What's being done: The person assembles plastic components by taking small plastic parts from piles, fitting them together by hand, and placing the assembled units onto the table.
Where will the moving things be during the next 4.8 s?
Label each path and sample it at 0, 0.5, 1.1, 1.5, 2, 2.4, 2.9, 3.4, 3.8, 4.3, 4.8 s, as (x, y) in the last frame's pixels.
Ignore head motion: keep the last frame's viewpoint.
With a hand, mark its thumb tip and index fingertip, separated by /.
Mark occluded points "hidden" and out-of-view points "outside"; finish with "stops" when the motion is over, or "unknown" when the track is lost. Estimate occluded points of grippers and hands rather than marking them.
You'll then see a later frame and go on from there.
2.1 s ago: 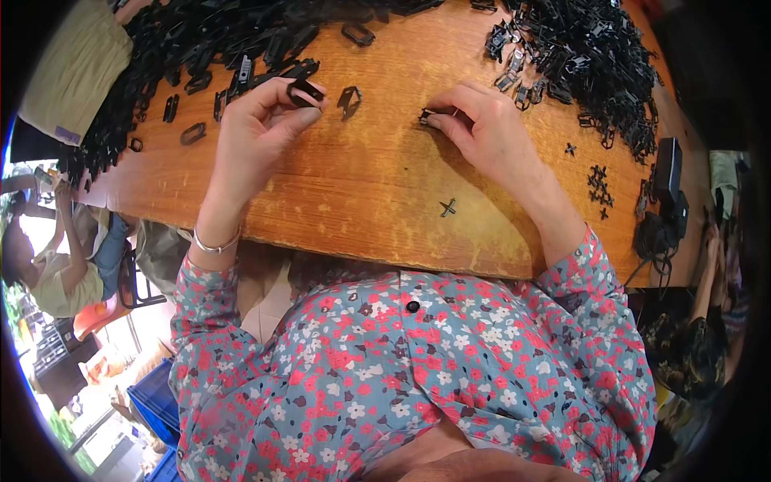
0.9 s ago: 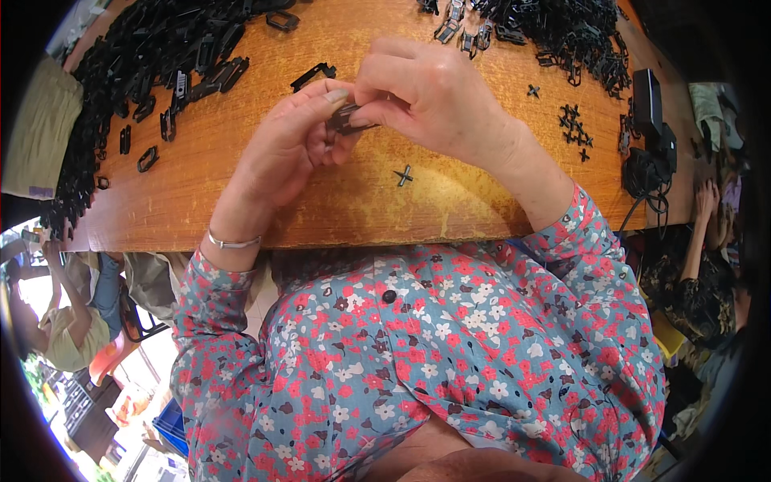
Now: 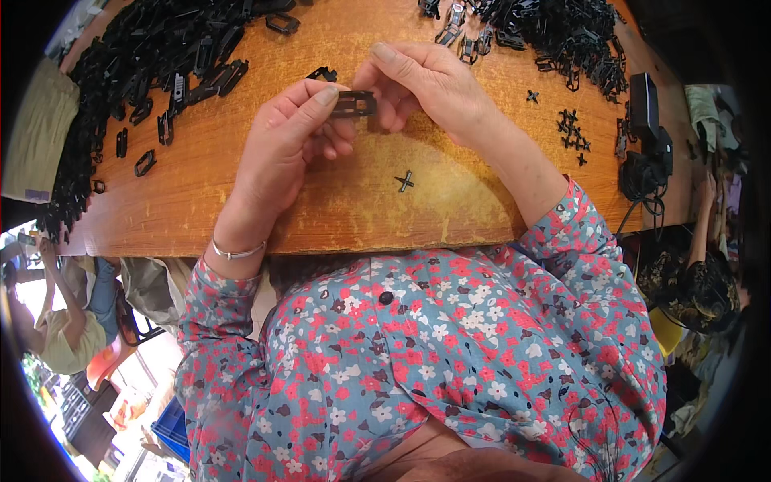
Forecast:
black plastic oval frame: (352, 104) (355, 107) (361, 119) (349, 116) (348, 112) (363, 52) (347, 67) (362, 75) hidden hidden hidden
black plastic buckle cover: (282, 23) (282, 23) (282, 23) (307, 18) (335, 14) (314, 29) (328, 60) (344, 64) (334, 74) (349, 124) (334, 100)
left hand: (327, 90)/(346, 102) (337, 94)/(345, 93) (343, 99)/(350, 88) outside (331, 22)/(332, 8) (304, 26)/(302, 3) (321, 59)/(322, 31) (354, 79)/(345, 35) (305, 46)/(325, 35) (326, 37)/(375, 62) (324, 40)/(351, 46)
right hand: (377, 47)/(360, 87) (354, 87)/(362, 113) (364, 98)/(348, 122) (359, 98)/(337, 121) (359, 95)/(344, 122) (377, 46)/(357, 55) (350, 78)/(351, 75) (351, 90)/(371, 59) (342, 100)/(338, 67) (324, 131)/(322, 117) (342, 102)/(336, 112)

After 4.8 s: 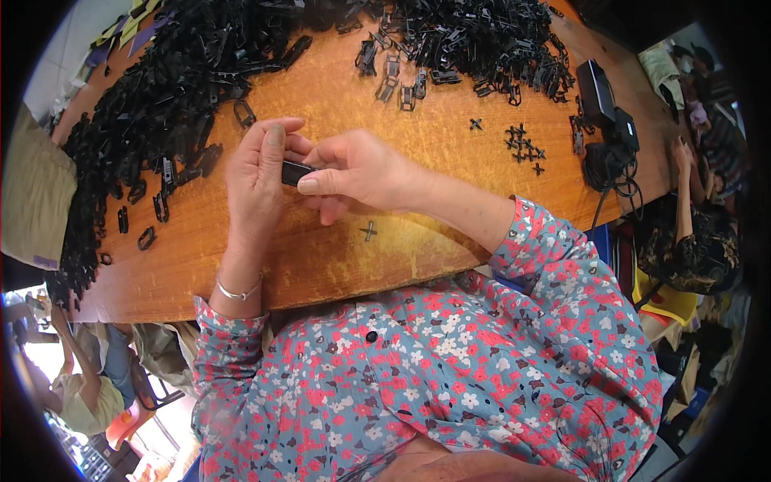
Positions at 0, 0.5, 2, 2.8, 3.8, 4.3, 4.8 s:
black plastic buckle cover: (298, 175) (197, 261) hidden hidden hidden hidden hidden
black plastic oval frame: (274, 163) (274, 163) (292, 156) (315, 169) (374, 83) (373, 85) (374, 77)
black plastic buckle cover: hidden hidden hidden hidden hidden (340, 64) (305, 86)
left hand: (276, 126)/(301, 125) (160, 222)/(175, 211) (186, 345)/(179, 334) (302, 158)/(300, 147) (321, 67)/(324, 75) (334, 70)/(337, 55) (306, 86)/(308, 71)
right hand: (302, 178)/(300, 186) (327, 94)/(335, 86) (307, 146)/(297, 124) (323, 172)/(322, 149) (365, 82)/(357, 93) (345, 91)/(337, 98) (346, 83)/(337, 90)

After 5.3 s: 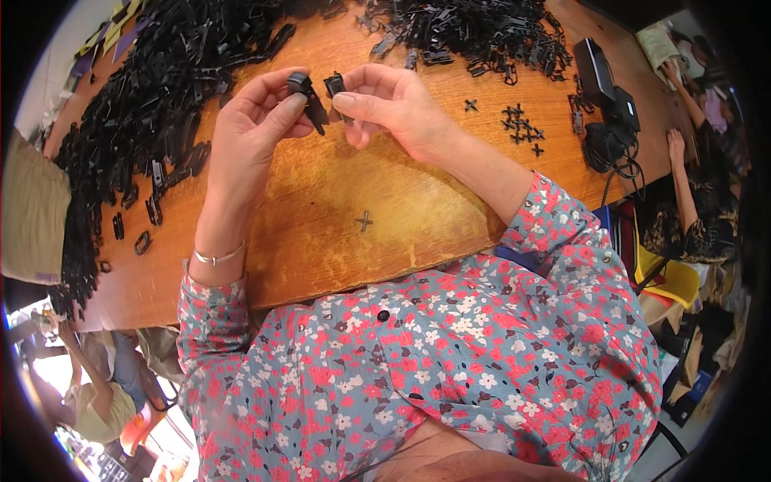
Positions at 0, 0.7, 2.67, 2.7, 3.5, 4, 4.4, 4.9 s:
black plastic oval frame: (339, 96) (339, 115) hidden hidden hidden hidden hidden hidden
black plastic buckle cover: (307, 100) (322, 105) (312, 157) (313, 158) (313, 173) (314, 183) stops
left hand: (299, 94)/(302, 72) (337, 122)/(327, 85) (267, 91)/(304, 97) (269, 91)/(306, 99) (308, 121)/(310, 123) (306, 137)/(305, 133) (312, 148)/(313, 134) (245, 129)/(245, 112)
right hand: (338, 103)/(334, 96) (330, 137)/(347, 111) (322, 157)/(311, 163) (322, 158)/(313, 164) (323, 232)/(305, 225) (569, 479)/(506, 471) (517, 459)/(428, 472) (429, 426)/(413, 459)

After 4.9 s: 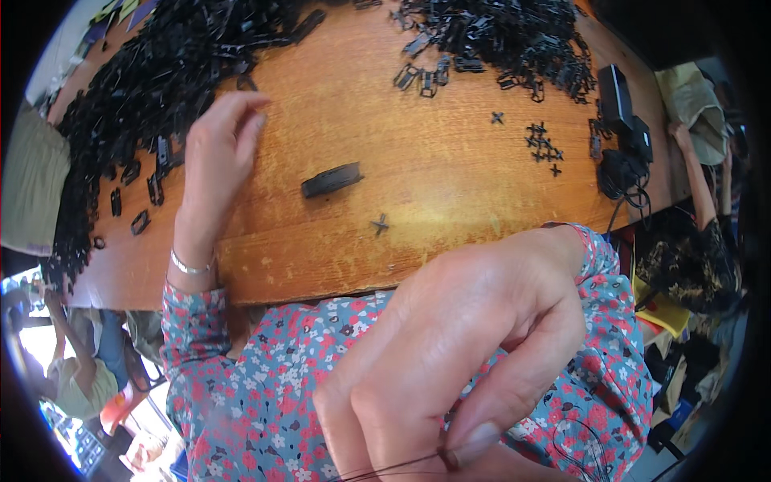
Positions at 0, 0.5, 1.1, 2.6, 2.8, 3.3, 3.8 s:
black plastic oval frame: (246, 84) (252, 95) (275, 92) (327, 88) (330, 91) (335, 103) (328, 125)
thin black clip insert: hidden hidden (402, 80) (343, 99) (343, 103) hidden hidden
left hand: (260, 116)/(262, 98) (244, 96)/(251, 81) (280, 106)/(280, 78) (334, 106)/(332, 80) (338, 112)/(339, 81) (330, 105)/(343, 81) (310, 25)/(307, 15)
right hand: (478, 465)/outside (382, 177)/(366, 177) (415, 70)/(399, 65) (345, 93)/(353, 80) (344, 94)/(354, 83) (338, 109)/(340, 102) (326, 117)/(319, 120)

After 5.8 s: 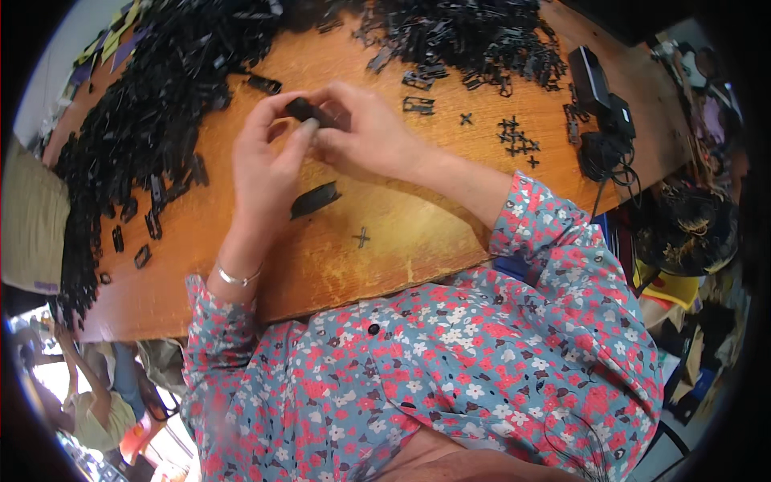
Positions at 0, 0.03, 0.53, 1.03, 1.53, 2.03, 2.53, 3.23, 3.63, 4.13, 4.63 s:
black plastic buckle cover: (308, 113) (309, 111) (317, 160) (283, 155) (278, 197) (271, 197) stops
black plastic oval frame: hidden hidden hidden hidden hidden hidden hidden (209, 128) (220, 123) (259, 115) (302, 139)
thin black clip insert: hidden hidden hidden hidden hidden (374, 59) (344, 99) (340, 107) (327, 129) (308, 119) (317, 136)
left hand: (310, 121)/(309, 95) (306, 119)/(306, 93) (284, 93)/(335, 99) (247, 92)/(279, 93) (263, 98)/(270, 101) (229, 97)/(233, 76) (249, 102)/(252, 83) (212, 133)/(204, 114) (228, 133)/(219, 114) (264, 132)/(248, 103) (307, 150)/(303, 109)
right hand: (313, 135)/(317, 114) (311, 135)/(314, 117) (297, 170)/(289, 160) (303, 151)/(295, 158) (300, 195)/(310, 180) (387, 60)/(383, 46) (350, 105)/(355, 88) (344, 108)/(343, 97) (336, 125)/(336, 112) (326, 120)/(334, 109) (325, 129)/(330, 116)

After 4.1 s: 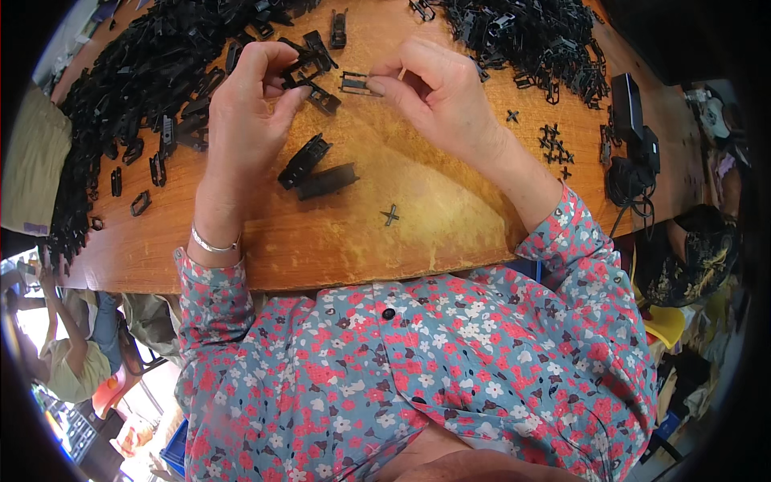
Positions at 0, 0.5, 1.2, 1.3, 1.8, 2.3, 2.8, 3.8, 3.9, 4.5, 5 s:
black plastic oval frame: (301, 70) (346, 104) (351, 104) (357, 108) (366, 80) (350, 76) (361, 92) hidden hidden hidden hidden
thin black clip insert: (357, 83) (362, 104) hidden hidden hidden hidden hidden hidden hidden hidden hidden
black plastic buckle cover: (322, 99) hidden hidden hidden (326, 103) (327, 75) (347, 78) (340, 150) (341, 157) (321, 138) (349, 153)
left hand: (303, 89)/(292, 54) (348, 116)/(354, 71) (346, 103)/(348, 84) (347, 100)/(351, 83) (311, 106)/(328, 81) (320, 78)/(320, 51) (354, 91)/(349, 56) (336, 73)/(396, 80) (338, 83)/(394, 87) (295, 54)/(329, 66) (244, 87)/(246, 81)
right hand: (377, 88)/(388, 79) (372, 98)/(381, 86) (363, 88)/(362, 100) (365, 90)/(357, 104) (383, 65)/(359, 79) (357, 92)/(352, 78) (350, 112)/(368, 86) (340, 166)/(330, 148) (341, 167)/(328, 145) (334, 139)/(334, 147) (367, 157)/(372, 135)

